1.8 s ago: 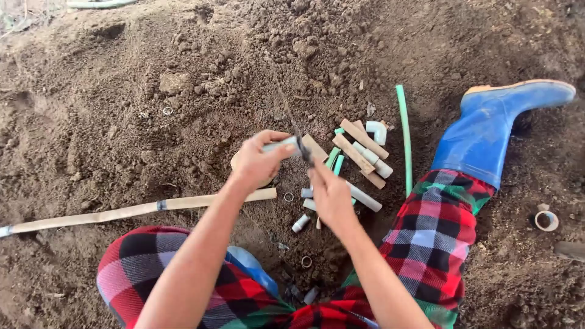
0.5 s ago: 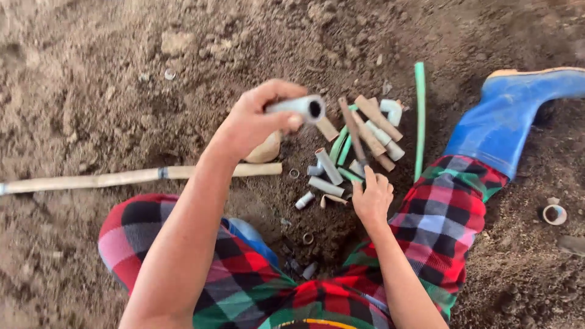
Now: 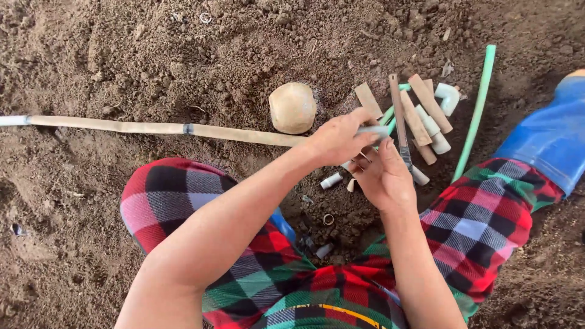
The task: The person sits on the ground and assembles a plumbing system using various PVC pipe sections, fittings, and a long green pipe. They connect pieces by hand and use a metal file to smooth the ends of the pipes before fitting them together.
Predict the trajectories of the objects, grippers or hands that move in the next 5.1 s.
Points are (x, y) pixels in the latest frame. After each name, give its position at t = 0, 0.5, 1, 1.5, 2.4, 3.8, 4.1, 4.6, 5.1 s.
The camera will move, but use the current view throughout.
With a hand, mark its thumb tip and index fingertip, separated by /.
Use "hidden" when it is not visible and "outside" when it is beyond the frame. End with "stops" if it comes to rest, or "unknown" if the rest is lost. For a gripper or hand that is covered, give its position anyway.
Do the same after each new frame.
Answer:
white PVC elbow fitting: (373, 133) (413, 179) (427, 200) outside (430, 133) (376, 128) stops
rusty metal file with black wrapped handle: (399, 119) (399, 119) (399, 119) (399, 119) (399, 119) (406, 128) (395, 119) (441, 107) (463, 55)
long tan hose: (178, 129) (177, 135) (169, 91) (208, 96) (220, 96) (218, 99) (214, 102) (218, 96) (223, 97)
left hand: (377, 138)/(375, 126) (287, 145)/(289, 151) (300, 57)/(301, 41) (376, 19)/outside (351, 65)/(359, 30) (355, 80)/(353, 42) (352, 85)/(351, 47) (343, 77)/(353, 43) (348, 78)/(360, 36)
right hand: (391, 141)/(374, 132) (416, 164)/(396, 165) (411, 171)/(394, 173) outside (407, 146)/(410, 133) (391, 137)/(408, 132) (390, 150)/(403, 142) (415, 125)/(427, 124) (385, 151)/(385, 150)

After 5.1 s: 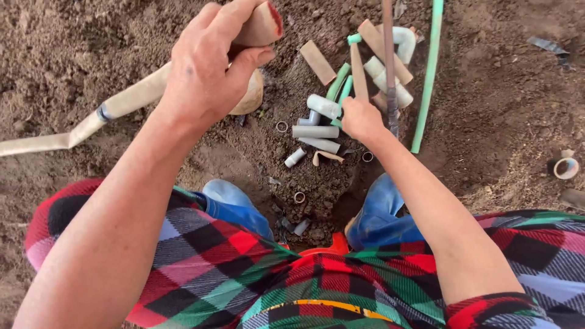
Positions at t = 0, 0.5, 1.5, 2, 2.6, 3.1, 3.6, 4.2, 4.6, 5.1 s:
long tan hose: (110, 110) (96, 117) (108, 128) (100, 130) (94, 132) (90, 134) (91, 137) (91, 145) stops
short gray PVC pipe: (315, 132) (308, 139) (330, 53) (337, 56) (333, 71) (331, 74) (329, 83) (326, 102) (328, 114) (329, 103)
left hand: (267, 55)/outside (267, 61)/outside (287, 85)/(285, 59) (283, 86)/(279, 66) (286, 93)/(277, 75) (287, 95)/(277, 80) (288, 108)/(282, 92) (291, 121)/(276, 105) (282, 122)/(277, 118) (293, 122)/(277, 109)
right hand: (351, 116)/(350, 114) (317, 145)/(318, 132) (341, 76)/(330, 26) (346, 81)/(332, 42) (353, 82)/(324, 42) (350, 86)/(327, 44) (347, 88)/(325, 53) (341, 116)/(321, 71) (340, 129)/(320, 88) (342, 118)/(322, 69)

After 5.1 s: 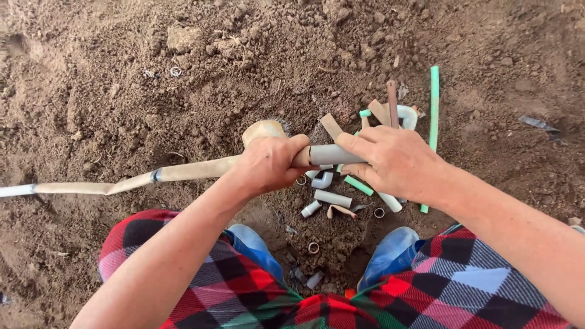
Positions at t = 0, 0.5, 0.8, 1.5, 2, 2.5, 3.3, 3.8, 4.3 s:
short gray PVC pipe: (336, 154) (332, 155) (332, 160) (328, 173) (334, 170) (331, 174) (335, 164) (330, 171) (330, 163)
left hand: (308, 168)/(296, 157) (300, 162)/(292, 153) (303, 172)/(299, 159) (300, 175)/(299, 165) (307, 175)/(303, 158) (305, 177)/(300, 164) (307, 176)/(309, 163) (306, 180)/(304, 172) (297, 171)/(296, 148)
right hand: (346, 166)/(331, 130) (336, 167)/(335, 139) (338, 172)/(336, 147) (330, 184)/(337, 160) (330, 188)/(334, 165) (329, 190)/(336, 169) (336, 184)/(331, 154) (331, 189)/(321, 160) (323, 183)/(325, 157)

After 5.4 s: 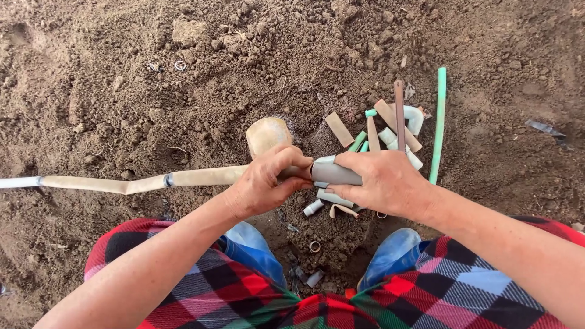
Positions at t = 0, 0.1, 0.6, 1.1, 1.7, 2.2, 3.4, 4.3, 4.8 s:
short gray PVC pipe: (336, 174) (337, 175) (334, 179) (330, 180) (330, 182) (330, 181) (325, 191) stops
left hand: (313, 182)/(315, 163) (308, 181)/(313, 167) (299, 180)/(305, 174) (305, 174)/(308, 177) (311, 198)/(305, 173) (307, 188)/(300, 174) (308, 194)/(300, 186) (309, 186)/(300, 179) (308, 184)/(301, 181)
right hand: (332, 190)/(336, 168) (331, 191)/(336, 169) (328, 191)/(333, 171) (329, 192)/(332, 168) (330, 193)/(332, 171) (328, 197)/(335, 176) (334, 203)/(306, 167) (343, 197)/(310, 177) (340, 197)/(312, 175)

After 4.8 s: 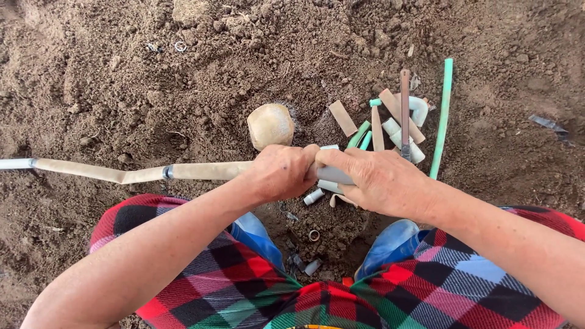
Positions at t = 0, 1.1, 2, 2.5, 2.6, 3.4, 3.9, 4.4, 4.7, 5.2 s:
rusty metal file with black wrapped handle: (405, 122) (405, 122) (405, 122) (405, 122) (405, 122) (405, 122) (404, 136) (397, 111) (360, 128) (355, 130)
long tan hose: (172, 172) (173, 171) (172, 170) (171, 171) (172, 171) (187, 165) (183, 165) (186, 166) (192, 162) (190, 160)
short gray PVC pipe: (335, 175) (331, 173) (331, 176) (330, 177) (330, 176) (365, 158) (341, 157) stops
left hand: (310, 171)/(303, 168) (310, 169)/(301, 167) (317, 169)/(306, 169) (315, 173)/(306, 174) (315, 173)/(307, 172) (306, 159)/(304, 143) (307, 158)/(304, 142) (306, 156)/(301, 138) (306, 157)/(302, 142) (306, 155)/(301, 145)
right hand: (344, 184)/(316, 161) (346, 180)/(313, 166) (339, 187)/(343, 174) (339, 191)/(342, 179) (337, 187)/(341, 176) (364, 147)/(374, 137) (399, 170)/(416, 169) (382, 158)/(387, 156) (363, 152)/(376, 146) (423, 177)/(433, 178)

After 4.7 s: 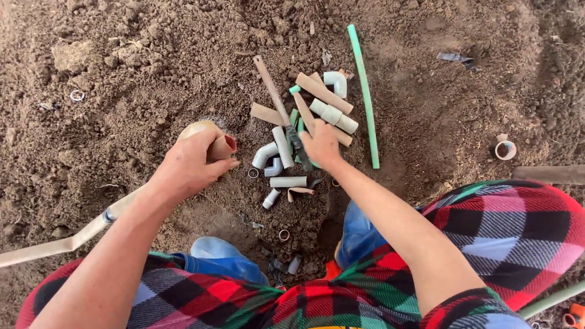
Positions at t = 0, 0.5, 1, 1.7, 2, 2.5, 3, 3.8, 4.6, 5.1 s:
long tan hose: (113, 213) (110, 212) (108, 216) (118, 207) (106, 213) (103, 221) (90, 230) (90, 215) (85, 228) (79, 228)
long green pipe: (367, 96) (366, 94) (359, 77) (355, 114) stops
white PVC right-angle elbow: (337, 81) (337, 81) (337, 81) (331, 61) (275, 91) (277, 122) (277, 122) (277, 122) hidden hidden
stepped PVC reducer coupling: (334, 116) (334, 116) (334, 116) (334, 116) (311, 99) (324, 69) (246, 133) (273, 108) (221, 134) (236, 129)
left hand: (236, 162)/(227, 149) (235, 160)/(228, 152) (233, 164)/(224, 152) (234, 170)/(225, 162) (232, 164)/(226, 156) (233, 167)/(229, 155) (232, 165)/(228, 152) (239, 153)/(228, 139) (224, 164)/(213, 152) (227, 160)/(212, 162)
right hand: (304, 134)/(315, 124) (369, 136)/(378, 133) (363, 102)/(369, 98) (329, 74)/(340, 67) (284, 96)/(298, 83) (329, 84)/(348, 62) (280, 140)/(263, 106) (307, 116)/(284, 85) (266, 131)/(236, 110) (275, 135)/(246, 106)

